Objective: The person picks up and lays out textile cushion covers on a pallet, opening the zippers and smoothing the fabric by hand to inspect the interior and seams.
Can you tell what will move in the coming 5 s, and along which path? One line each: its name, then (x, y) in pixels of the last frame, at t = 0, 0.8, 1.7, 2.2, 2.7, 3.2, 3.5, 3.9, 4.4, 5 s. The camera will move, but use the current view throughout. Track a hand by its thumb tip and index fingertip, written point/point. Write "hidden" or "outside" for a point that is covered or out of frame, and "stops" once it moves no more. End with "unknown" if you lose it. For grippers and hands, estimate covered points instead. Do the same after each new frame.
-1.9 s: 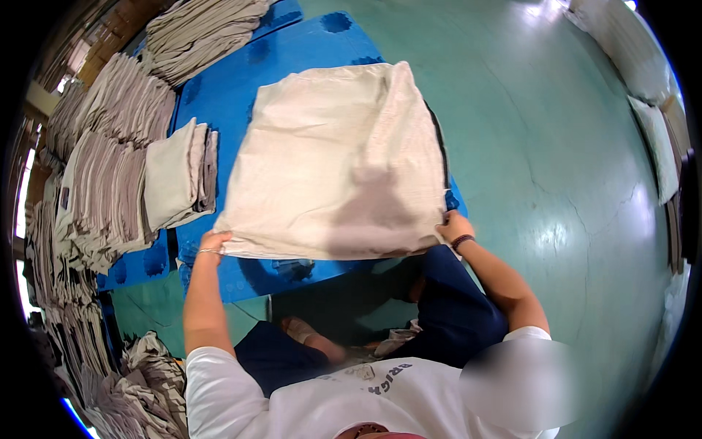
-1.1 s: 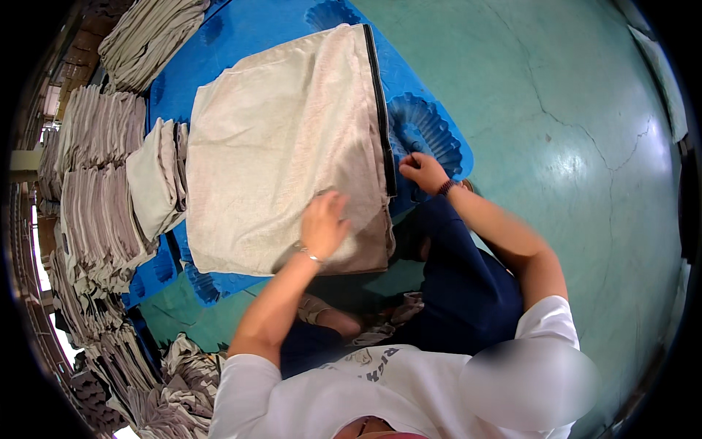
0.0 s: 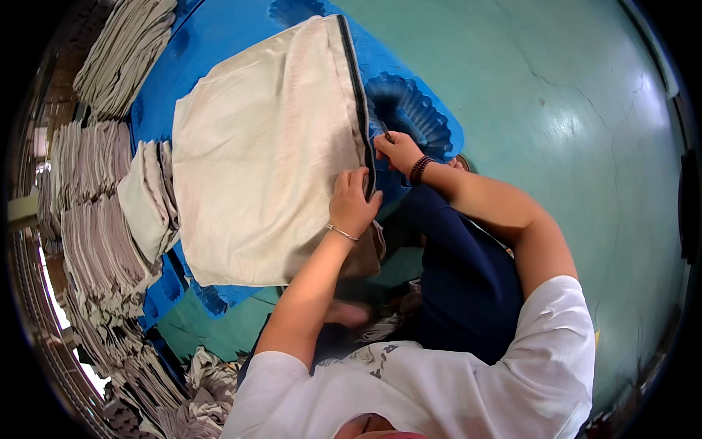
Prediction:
small metal thread snips: (385, 132) (384, 155) (375, 127) (365, 130) (362, 139) (353, 138) (355, 142) (356, 136) (359, 146) (356, 149)
left hand: (374, 191)/(365, 169) (360, 152)/(359, 153) (399, 193)/(401, 185) (354, 172)/(355, 148) (350, 160)/(339, 144) (345, 163)/(338, 133) (347, 162)/(340, 133) (345, 161)/(341, 134) (346, 155)/(344, 147) (344, 155)/(341, 151)
right hand: (374, 141)/(376, 150) (396, 157)/(386, 145) (380, 138)/(370, 124) (372, 140)/(367, 129) (373, 144)/(361, 134) (361, 147)/(358, 134) (358, 147)/(353, 141) (347, 146)/(353, 143) (348, 154)/(352, 155) (369, 156)/(364, 143)

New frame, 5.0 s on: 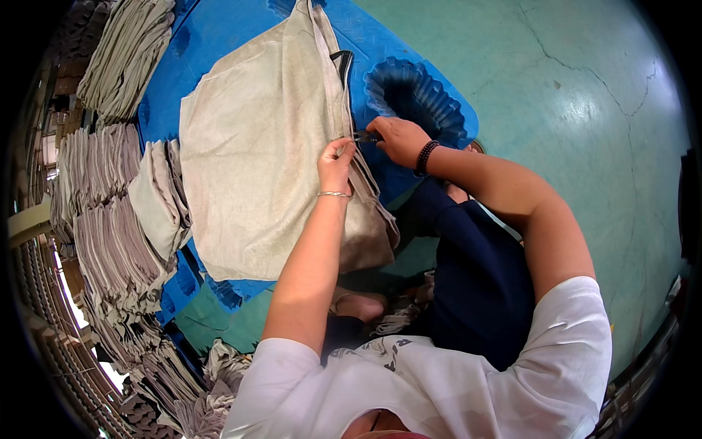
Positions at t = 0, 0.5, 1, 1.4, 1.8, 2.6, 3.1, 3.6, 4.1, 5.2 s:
beige cushion cover with black zipper: (276, 149) (276, 149) (283, 148) (284, 149) (285, 146) (291, 158) (291, 158) (288, 160) (289, 160) (283, 162)
small metal thread snips: (365, 137) (361, 138) (365, 127) (365, 135) (390, 130) (383, 101) (412, 51) (509, 115) (437, 99) (392, 126)
left hand: (353, 144)/(350, 140) (352, 143)/(350, 139) (391, 214)/(394, 211) (389, 220)/(383, 208) (392, 219)/(389, 185) (375, 239)/(378, 218) (375, 242)/(382, 221) (377, 239)/(383, 219) (393, 237)/(384, 217) (289, 218)/(283, 211)
right hand: (380, 144)/(373, 131) (376, 141)/(369, 133) (365, 136)/(367, 125) (363, 145)/(370, 133) (378, 138)/(385, 128) (394, 107)/(381, 98) (421, 55)/(411, 42) (516, 124)/(516, 118) (434, 101)/(423, 96) (391, 129)/(379, 119)

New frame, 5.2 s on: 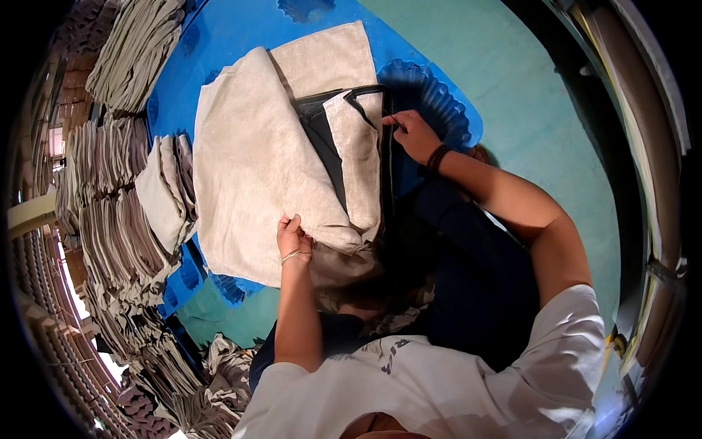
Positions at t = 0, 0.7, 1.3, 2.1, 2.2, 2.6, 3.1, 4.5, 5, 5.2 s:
small metal thread snips: (399, 127) (387, 118) (377, 111) (383, 110) (379, 109) (381, 110) (392, 104) (321, 102) (365, 66) (446, 52)
left hand: (296, 215)/(290, 208) (355, 181)/(355, 167) (313, 146)/(317, 140) (280, 162)/(278, 155) (283, 164)/(287, 151) (288, 151)/(280, 127) (352, 148)/(349, 133) (335, 175)/(336, 160) stops
right hand: (399, 130)/(387, 120) (364, 126)/(351, 112) (382, 117)/(372, 98) (388, 115)/(380, 99) (384, 117)/(378, 100) (388, 117)/(380, 100) (392, 111)/(385, 96) (317, 115)/(317, 99) (356, 75)/(355, 78) (435, 59)/(432, 58)

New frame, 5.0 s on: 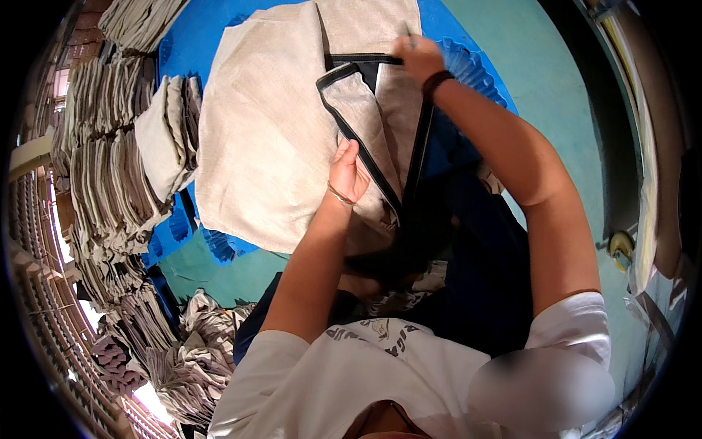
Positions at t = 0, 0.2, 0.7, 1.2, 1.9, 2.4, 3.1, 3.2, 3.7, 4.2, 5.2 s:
small metal thread snips: (408, 36) (493, 44) (448, 107) (412, 180) (409, 183) (419, 212) (415, 202) (414, 200) (411, 191) (422, 184) hidden
right hand: (397, 43)/(394, 46) (480, 47)/(477, 45) (442, 113)/(437, 105) (421, 180)/(424, 173) (420, 171)/(419, 169) (426, 200)/(427, 197) (451, 205)/(446, 202) (446, 203)/(442, 201) (422, 178)/(420, 177) (435, 173)/(430, 173) (434, 160)/(427, 159)

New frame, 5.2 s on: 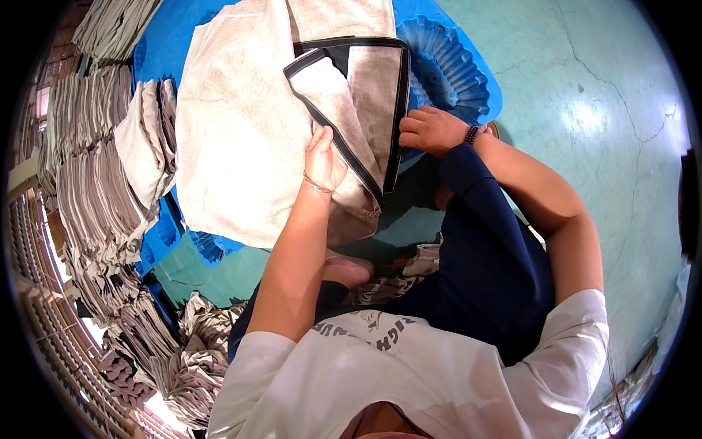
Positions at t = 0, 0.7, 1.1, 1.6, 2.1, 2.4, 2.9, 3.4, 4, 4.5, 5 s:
small metal thread snips: hidden (423, 131) (419, 142) (413, 155) (408, 168) (395, 183) (426, 207) (424, 136) (416, 81) (377, 86) (382, 74)
left hand: (329, 125)/(334, 111) (327, 126)/(333, 112) (328, 126)/(334, 113) (328, 126)/(334, 113) (326, 126)/(334, 113) (327, 125)/(333, 111) (326, 125)/(333, 110) (327, 126)/(334, 113) (328, 126)/(332, 113) (352, 134)/(345, 112) (346, 130)/(342, 113)
right hand: (414, 141)/(407, 141) (435, 120)/(424, 119) (416, 142)/(407, 141) (410, 144)/(400, 146) (414, 155)/(402, 153) (396, 165)/(392, 165) (437, 201)/(424, 194) (416, 143)/(404, 138) (396, 93)/(389, 65) (372, 95)/(359, 87) (377, 82)/(367, 68)

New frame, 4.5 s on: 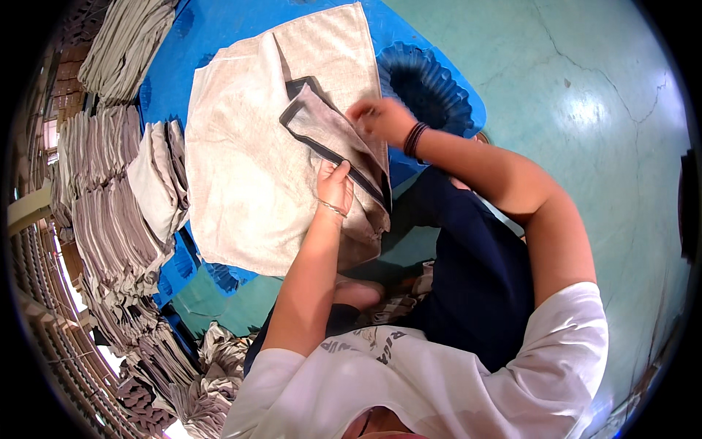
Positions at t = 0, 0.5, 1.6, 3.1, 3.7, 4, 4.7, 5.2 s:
small metal thread snips: (367, 115) (371, 103) (363, 186) (304, 85) (357, 51) (350, 44) (495, 76) (405, 74)
right hand: (364, 124)/(351, 118) (367, 111)/(357, 99) (377, 187)/(382, 183) (298, 99)/(297, 93) (345, 62)/(347, 72) (333, 56)/(332, 63) (486, 80)/(487, 76) (393, 82)/(388, 83)

